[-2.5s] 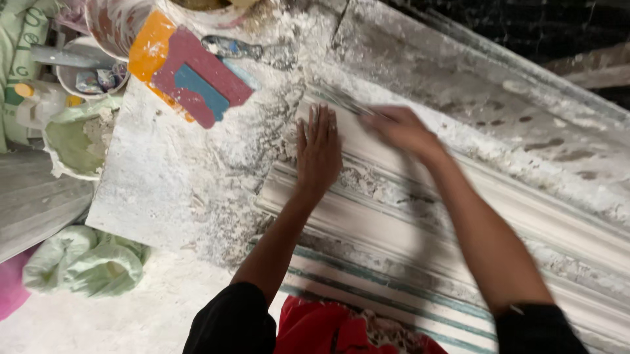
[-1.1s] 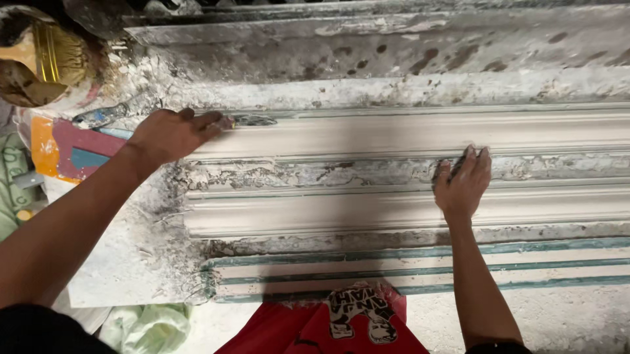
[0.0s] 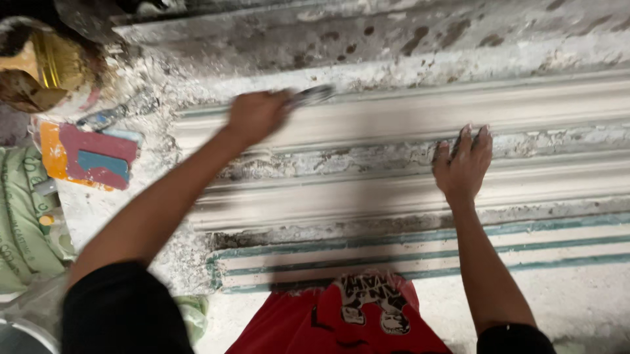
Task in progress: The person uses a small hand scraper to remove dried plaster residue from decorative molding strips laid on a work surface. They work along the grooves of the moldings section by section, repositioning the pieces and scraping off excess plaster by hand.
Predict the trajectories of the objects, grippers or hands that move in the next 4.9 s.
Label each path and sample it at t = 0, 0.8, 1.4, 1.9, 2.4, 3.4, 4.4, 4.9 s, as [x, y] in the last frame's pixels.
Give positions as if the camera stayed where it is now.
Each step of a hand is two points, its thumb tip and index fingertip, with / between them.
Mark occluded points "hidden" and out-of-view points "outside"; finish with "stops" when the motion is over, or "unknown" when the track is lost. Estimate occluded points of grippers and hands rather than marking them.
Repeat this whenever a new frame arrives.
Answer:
small metal hand scraper: [301, 97] [342, 91] [354, 87] [348, 88] [366, 91] [580, 88] [532, 76] outside
left hand: [301, 107]/[300, 94] [345, 96]/[343, 89] [342, 94]/[332, 88] [348, 94]/[343, 82] [362, 95]/[355, 90] [552, 92]/[543, 94] [541, 82]/[518, 71] [629, 68]/[608, 72]
right hand: [447, 145]/[468, 128] [441, 147]/[464, 129] [424, 148]/[450, 131] [539, 134]/[563, 117] [536, 138]/[566, 121] [539, 141]/[564, 125] outside outside

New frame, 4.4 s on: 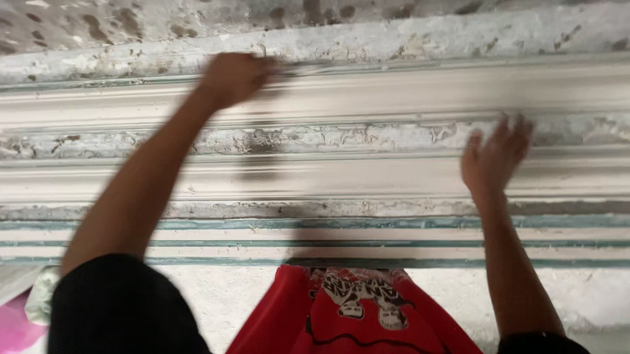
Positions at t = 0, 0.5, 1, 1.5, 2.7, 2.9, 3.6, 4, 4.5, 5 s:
small metal hand scraper: [285, 69] [430, 53] [351, 57] [389, 59] [422, 73] [484, 59] [508, 57] [449, 62] [596, 47] outside
left hand: [283, 76]/[282, 63] [391, 64]/[381, 69] [330, 72]/[324, 72] [363, 71]/[383, 58] [410, 86]/[407, 69] [444, 76]/[456, 59] [473, 69]/[487, 54] [422, 73]/[448, 55] [573, 57]/[589, 42] outside/[611, 44]
right hand: [474, 129]/[505, 109] [479, 128]/[507, 105] [472, 127]/[506, 109] [479, 131]/[500, 113] [593, 116]/[625, 94] [595, 114]/[628, 92] [593, 113]/[629, 91] [578, 113]/[621, 92] outside outside

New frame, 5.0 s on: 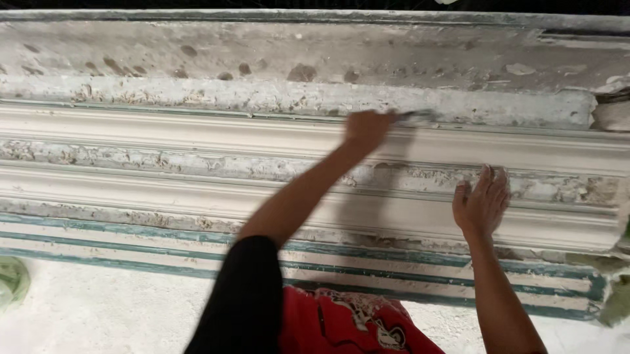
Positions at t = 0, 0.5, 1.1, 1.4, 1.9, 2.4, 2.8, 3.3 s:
small metal hand scraper: [407, 116] [208, 107] [466, 130] [339, 129] [374, 129] [386, 126] [436, 125] [461, 129]
left hand: [380, 117]/[373, 118] [213, 114]/[216, 104] [437, 142]/[443, 131] [314, 132]/[341, 124] [361, 136]/[385, 125] [380, 137]/[379, 130] [430, 130]/[420, 129] [447, 128]/[440, 121]
right hand: [462, 183]/[487, 166] [466, 181]/[495, 164] [467, 184]/[497, 166] [454, 184]/[486, 168] [499, 187]/[525, 171] [534, 192]/[560, 177] [547, 199]/[573, 182] [548, 200]/[575, 182]

